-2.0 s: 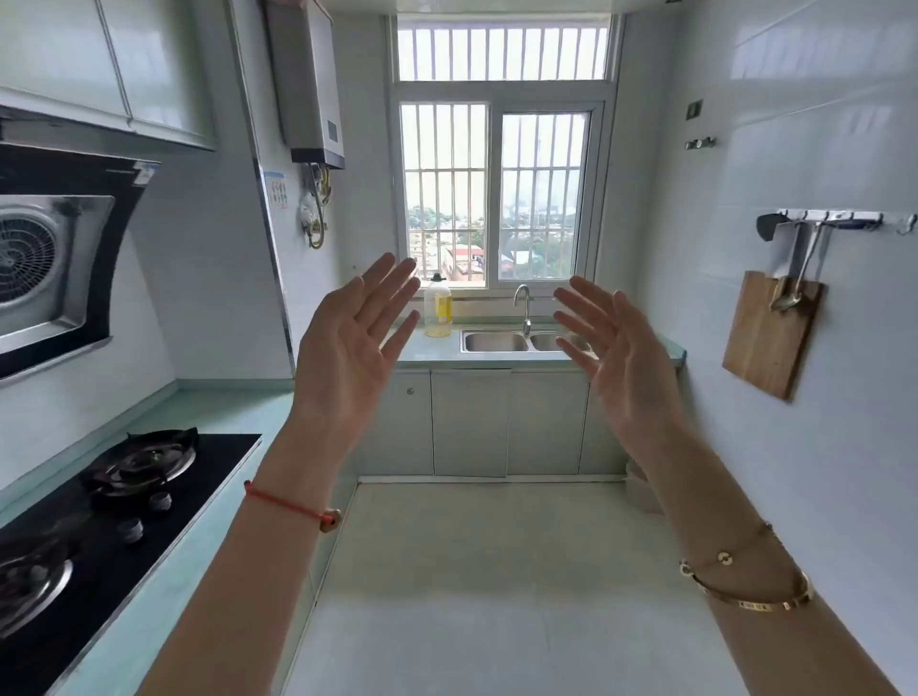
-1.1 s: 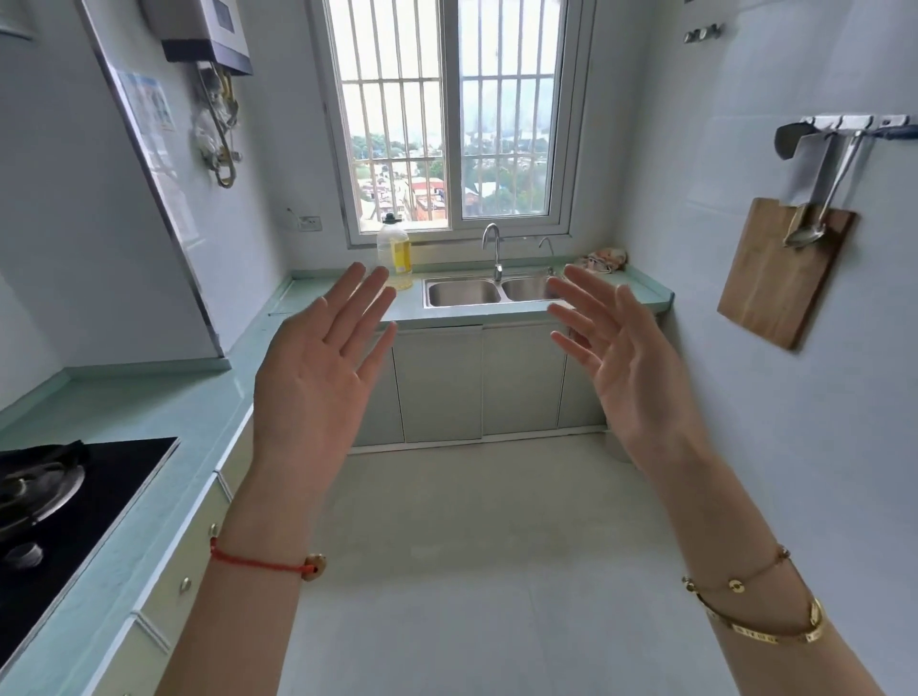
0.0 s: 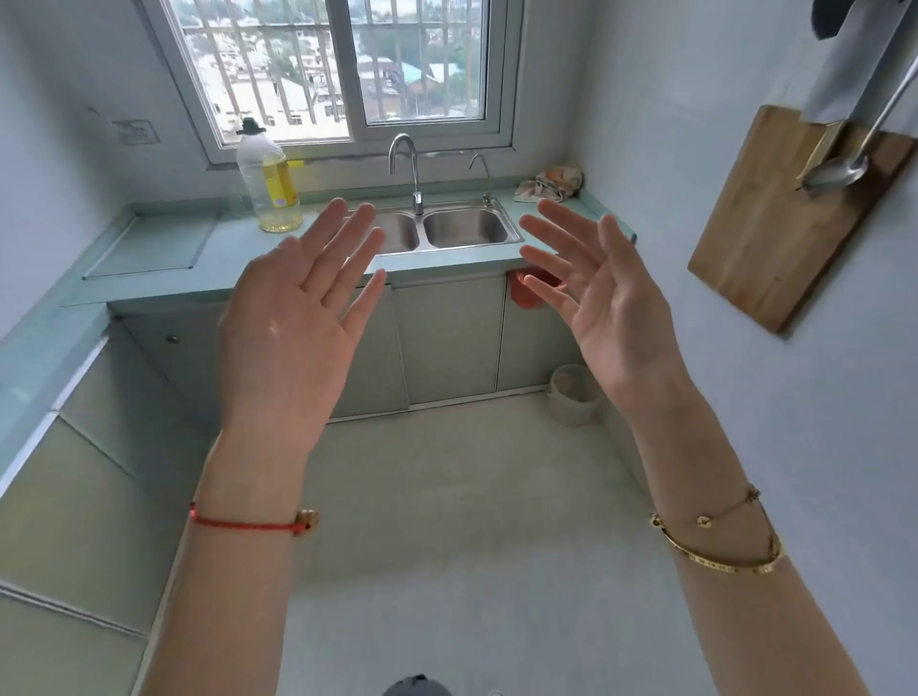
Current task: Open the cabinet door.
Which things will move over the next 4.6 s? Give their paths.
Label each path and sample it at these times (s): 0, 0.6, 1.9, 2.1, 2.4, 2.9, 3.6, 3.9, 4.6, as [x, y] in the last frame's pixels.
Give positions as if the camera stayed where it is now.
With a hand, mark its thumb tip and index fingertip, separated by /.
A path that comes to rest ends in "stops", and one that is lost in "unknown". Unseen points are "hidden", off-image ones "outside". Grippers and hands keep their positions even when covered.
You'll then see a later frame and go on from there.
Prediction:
left hand: [300, 241]/[350, 207] [414, 167]/[435, 150] [443, 132]/[418, 127] [458, 147]/[429, 140] [475, 168]/[436, 165] [466, 196]/[424, 193] [319, 239]/[284, 234] [193, 226]/[162, 220] outside
right hand: [603, 221]/[541, 209] [577, 156]/[538, 154] [464, 100]/[440, 107] [451, 111]/[429, 120] [430, 129]/[412, 141] [413, 146]/[394, 158] [317, 177]/[292, 193] [216, 170]/[187, 185] [41, 203]/[9, 221]

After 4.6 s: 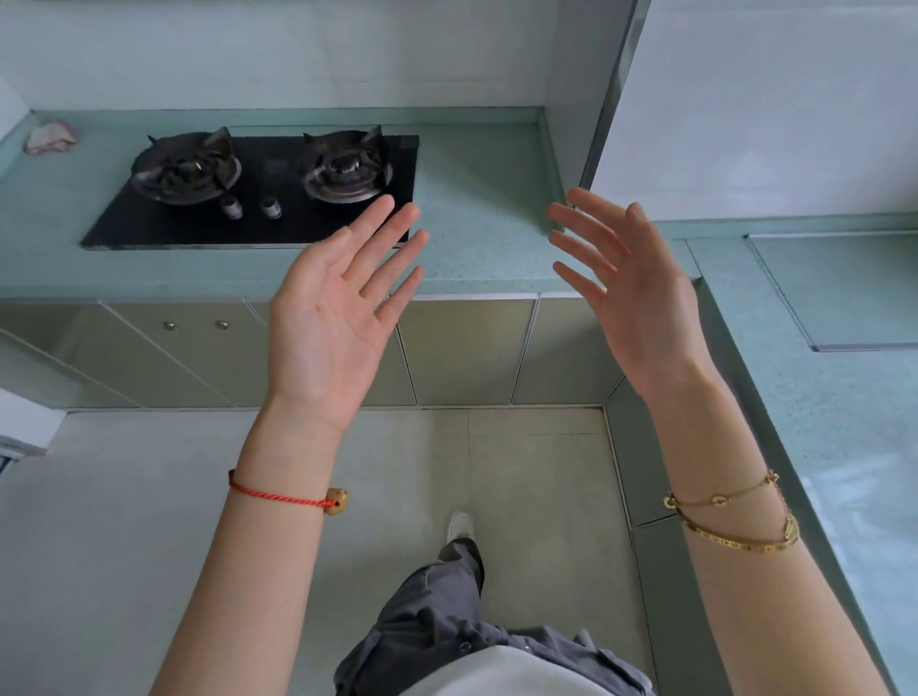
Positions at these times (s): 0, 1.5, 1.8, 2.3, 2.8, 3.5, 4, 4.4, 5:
olive-green cabinet door with silver trim: [463, 352] [463, 352] [456, 338] [461, 349] [465, 369] [450, 402] [423, 423] [401, 422] [397, 381]
left hand: [352, 235]/[395, 204] [518, 309]/[521, 307] [517, 304]/[519, 301] [516, 321]/[517, 311] [509, 353]/[506, 333] [479, 408]/[466, 402] [411, 437]/[403, 433] [367, 440]/[354, 434] [407, 434]/[405, 432]
right hand: [632, 209]/[572, 196] [555, 310]/[540, 303] [553, 312]/[541, 303] [554, 315]/[548, 303] [531, 341]/[525, 333] [478, 405]/[471, 400] [407, 428]/[400, 422] [363, 432]/[350, 424] [414, 393]/[407, 381]

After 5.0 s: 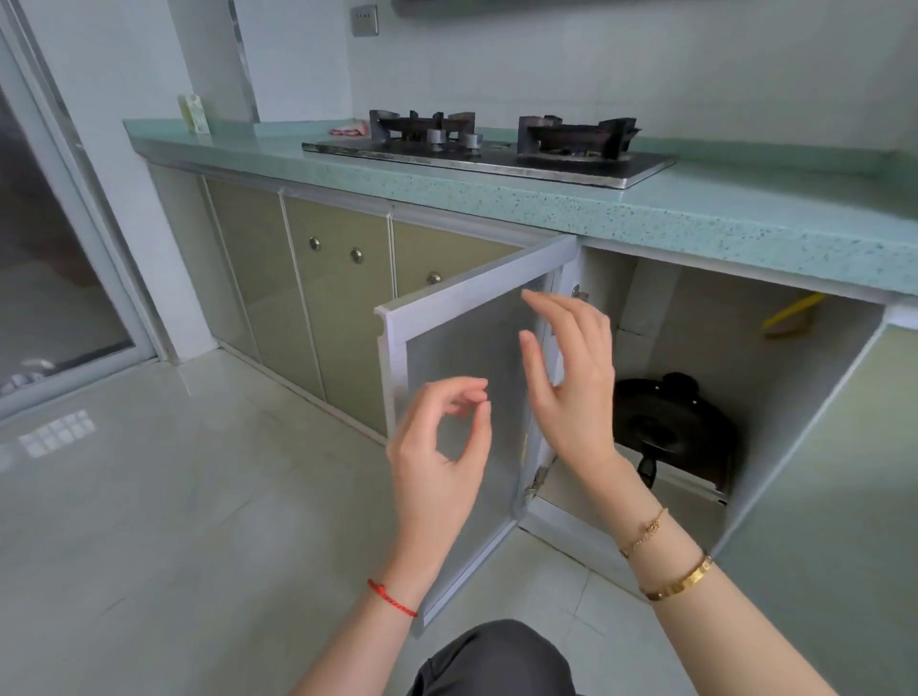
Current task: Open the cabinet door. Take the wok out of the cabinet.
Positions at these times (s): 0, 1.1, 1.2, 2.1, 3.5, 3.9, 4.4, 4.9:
grey-green cabinet door with silver trim: [839, 509] [839, 509] outside outside outside outside stops
left hand: [477, 403]/[477, 388] [892, 346]/[861, 326] [878, 349]/[871, 335] outside unknown
right hand: [533, 329]/[533, 296] outside outside outside unknown

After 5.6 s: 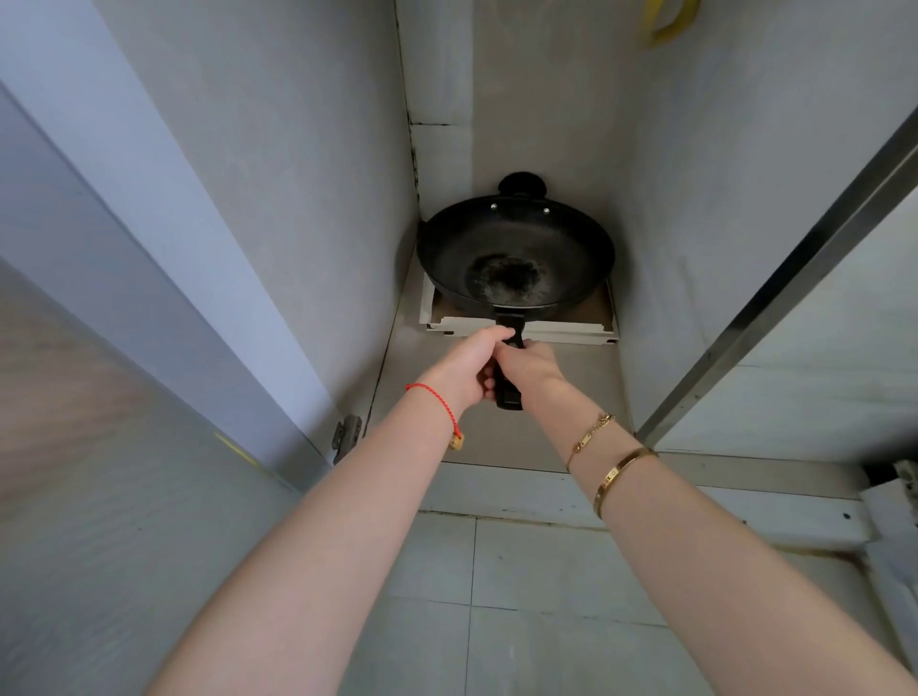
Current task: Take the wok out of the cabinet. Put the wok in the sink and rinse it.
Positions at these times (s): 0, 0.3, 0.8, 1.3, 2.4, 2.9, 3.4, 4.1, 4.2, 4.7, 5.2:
black wok with long handle: [515, 258] [514, 258] [506, 262] [625, 372] hidden hidden hidden hidden hidden hidden hidden
left hand: [511, 335]/[507, 355] [513, 352]/[515, 365] [533, 440]/[545, 439] unknown
right hand: [487, 341]/[497, 356] [498, 358]/[501, 361] [509, 453]/[517, 490] unknown

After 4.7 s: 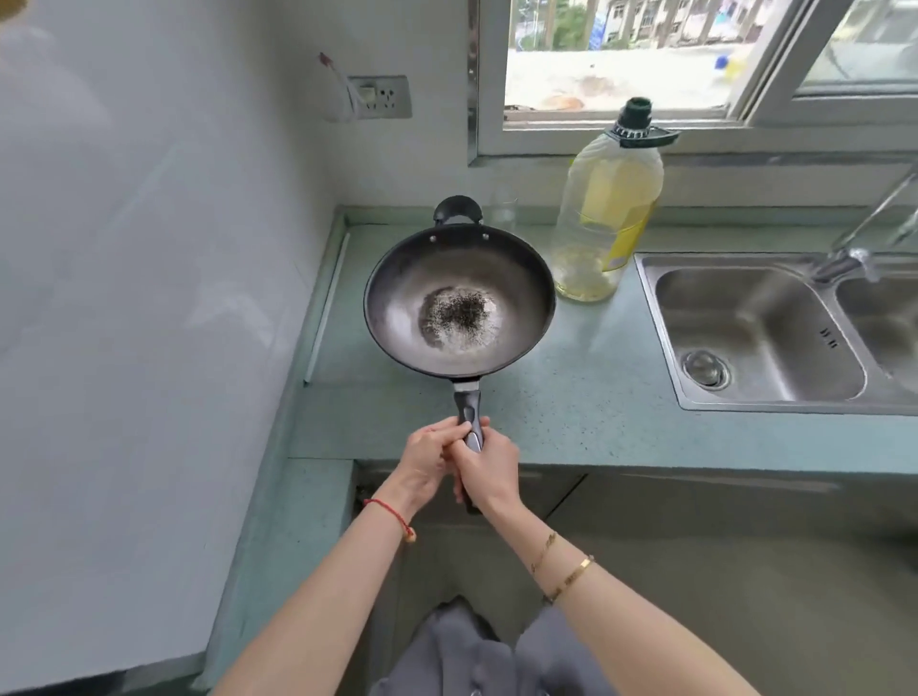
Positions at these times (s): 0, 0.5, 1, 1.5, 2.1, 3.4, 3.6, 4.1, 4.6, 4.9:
left hand: [470, 428]/[488, 425] [466, 428]/[482, 429] [467, 429]/[481, 427] [465, 430]/[480, 431] [408, 408]/[408, 395] [392, 557]/[423, 531] [411, 512]/[434, 494] [446, 404]/[453, 410] [474, 408]/[475, 424] [478, 415]/[486, 425]
right hand: [458, 436]/[460, 450] [454, 435]/[453, 448] [456, 437]/[456, 453] [453, 439]/[452, 448] [547, 418]/[539, 415] [662, 516]/[637, 504] [620, 479]/[597, 470] [495, 402]/[491, 399] [450, 438]/[458, 444] [455, 439]/[455, 439]

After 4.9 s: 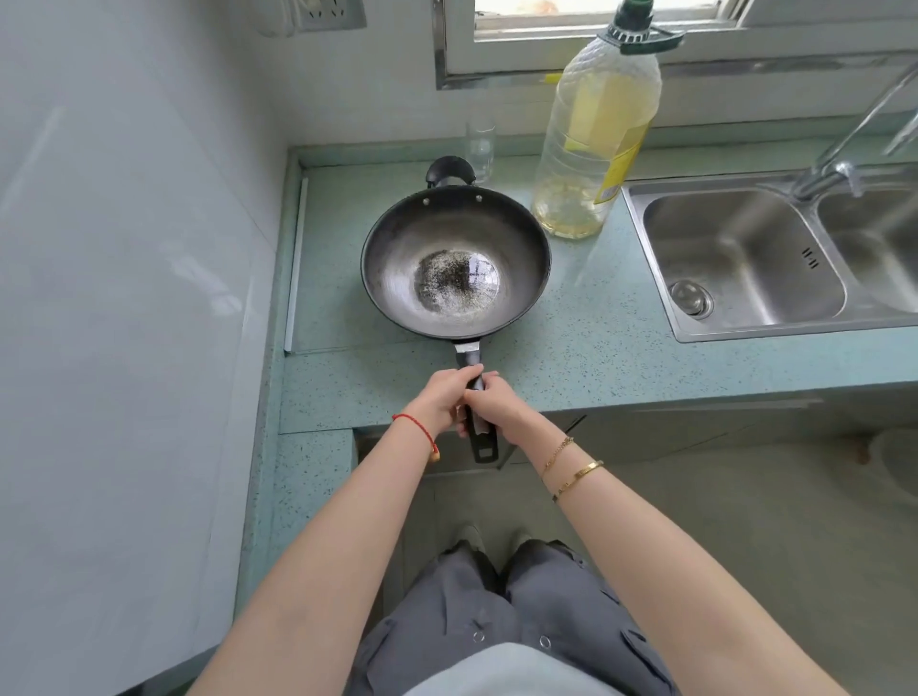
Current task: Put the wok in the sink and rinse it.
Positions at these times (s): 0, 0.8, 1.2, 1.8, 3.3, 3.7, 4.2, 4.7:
black wok with long handle: [455, 264] [456, 266] [477, 265] [637, 311] [754, 228] [750, 241] [758, 249] [746, 257]
left hand: [483, 370]/[489, 380] [483, 373]/[494, 381] [511, 397]/[519, 404] [683, 484]/[680, 481] [812, 324]/[825, 325] [826, 329]/[827, 332] [830, 333]/[836, 336] [812, 344]/[820, 344]
right hand: [461, 397]/[461, 397] [466, 393]/[461, 408] [493, 411]/[494, 437] [662, 504]/[665, 530] [789, 333]/[777, 342] [805, 343]/[791, 345] [810, 347]/[800, 353] [798, 353]/[786, 359]

